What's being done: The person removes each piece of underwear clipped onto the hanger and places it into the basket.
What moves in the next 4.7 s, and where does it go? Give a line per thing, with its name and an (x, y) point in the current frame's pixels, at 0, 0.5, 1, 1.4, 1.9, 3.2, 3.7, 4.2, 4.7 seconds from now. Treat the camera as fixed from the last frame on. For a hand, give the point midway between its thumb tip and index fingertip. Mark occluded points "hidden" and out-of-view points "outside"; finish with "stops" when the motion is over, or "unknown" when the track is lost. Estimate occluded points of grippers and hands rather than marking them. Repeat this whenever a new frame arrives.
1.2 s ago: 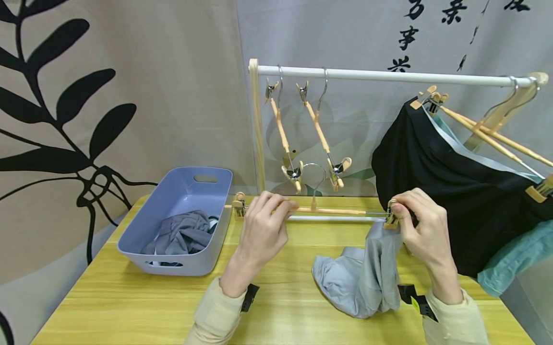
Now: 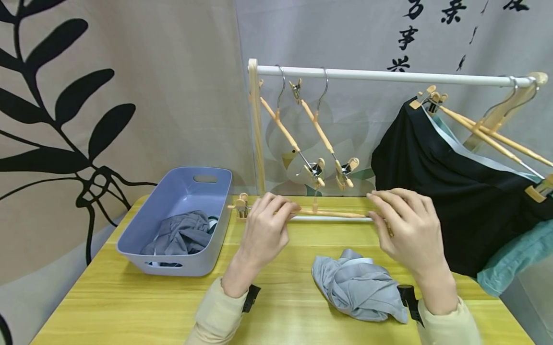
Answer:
light gray underwear: (359, 287) (359, 287) (359, 287) (363, 290) (364, 294) (191, 195) (195, 229) (187, 230) (187, 230)
wooden clip hanger: (315, 212) (326, 214) (333, 208) (335, 209) (338, 208) (343, 207) stops
left hand: (290, 209) (303, 213) (344, 258) (358, 288) (345, 286) (174, 199) (175, 208) (197, 208) (224, 199)
right hand: (365, 202) (340, 218) (349, 213) (350, 213) (353, 212) (358, 211) stops

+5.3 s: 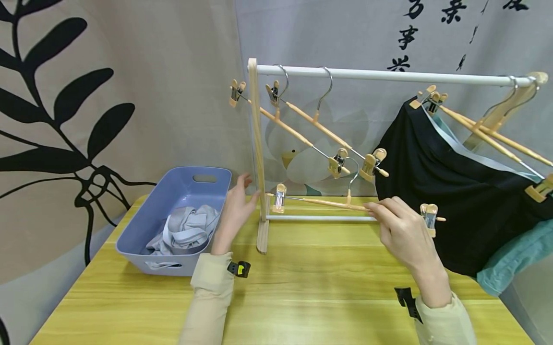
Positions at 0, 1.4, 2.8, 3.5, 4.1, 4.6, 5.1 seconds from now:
wooden clip hanger: (349, 205) (365, 193) (388, 130) (365, 116) (348, 126) (346, 120) (351, 122)
right hand: (364, 210) (379, 198) (407, 133) (382, 118) (364, 129) (377, 134) (434, 123)

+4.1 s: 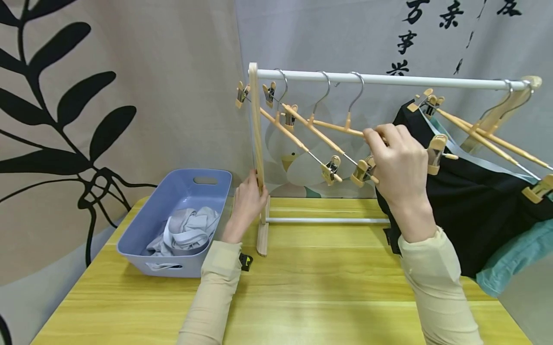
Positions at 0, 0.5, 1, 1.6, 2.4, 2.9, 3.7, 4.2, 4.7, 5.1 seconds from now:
black underwear: (460, 199) (460, 199) (460, 199) (460, 199) (460, 199) (437, 182) (425, 199) (404, 212) (384, 216) (363, 224)
wooden clip hanger: (473, 134) (473, 134) (473, 134) (473, 134) (475, 131) (474, 124) (458, 138) (429, 154) (400, 165) (384, 177)
left hand: (257, 179) (257, 179) (257, 179) (257, 179) (258, 179) (258, 179) (258, 179) (258, 178) (257, 177) (258, 168)
right hand: (363, 132) (376, 137) (431, 126) (485, 123) (482, 143) (482, 131) (461, 144) (429, 160) (415, 176) (391, 187)

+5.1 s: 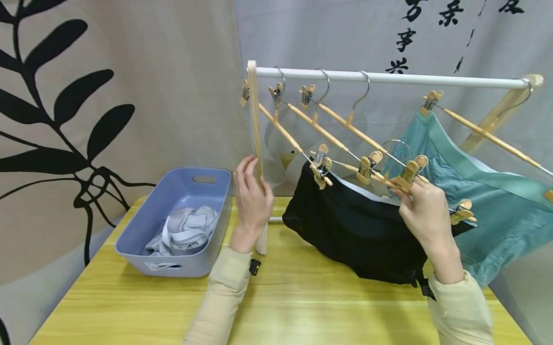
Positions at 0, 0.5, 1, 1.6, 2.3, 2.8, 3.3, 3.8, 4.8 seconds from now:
black underwear: (359, 228) (345, 239) (333, 245) (326, 247) (324, 248) (323, 257) (355, 274) (352, 275) (355, 270)
wooden clip hanger: (381, 179) (362, 195) (349, 203) (344, 205) (342, 207) (340, 207) (339, 207) (332, 211) (320, 214)
left hand: (256, 168) (283, 171) (286, 185) (280, 190) (279, 191) (277, 190) (275, 182) (308, 208) (302, 211)
right hand: (390, 187) (366, 200) (354, 208) (348, 210) (347, 212) (345, 212) (343, 213) (336, 216) (383, 214)

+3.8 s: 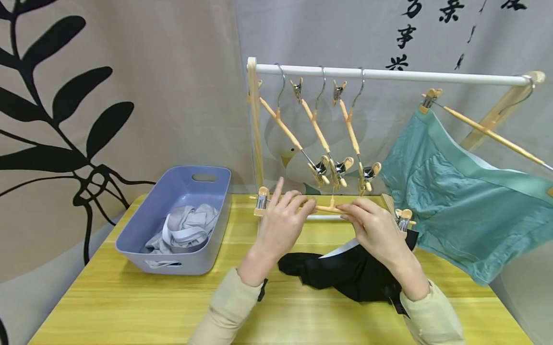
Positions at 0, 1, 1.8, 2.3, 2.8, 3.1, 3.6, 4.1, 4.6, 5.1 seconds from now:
black underwear: (353, 272) (355, 268) (354, 267) (354, 276) (354, 276) (354, 276) (354, 276) (354, 276) (363, 279) (363, 285)
wooden clip hanger: (332, 209) (320, 212) (321, 210) (321, 209) (320, 209) (323, 210) (328, 212) (335, 209) (339, 209) (340, 210)
left hand: (309, 205) (302, 209) (302, 208) (303, 208) (301, 208) (305, 209) (310, 210) (337, 229) (362, 272) (355, 281)
right hand: (336, 214) (383, 211) (383, 207) (385, 206) (385, 204) (370, 197) (342, 217) (351, 215) stops

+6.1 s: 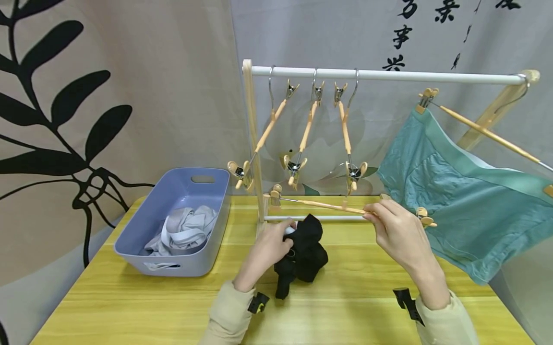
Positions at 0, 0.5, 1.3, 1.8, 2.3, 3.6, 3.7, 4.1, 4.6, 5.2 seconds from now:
black underwear: (302, 253) (225, 214) (192, 212) (168, 225) stops
wooden clip hanger: (344, 208) (347, 208) (350, 206) (356, 202) (359, 202) (399, 170) (402, 168) (421, 154) (445, 132) (435, 121)
left hand: (287, 234) (204, 199) (168, 196) (228, 189) (257, 175) stops
right hand: (361, 214) (364, 213) (367, 213) (372, 210) (375, 209) (418, 178) (422, 175) (442, 162) (468, 144) (456, 133)

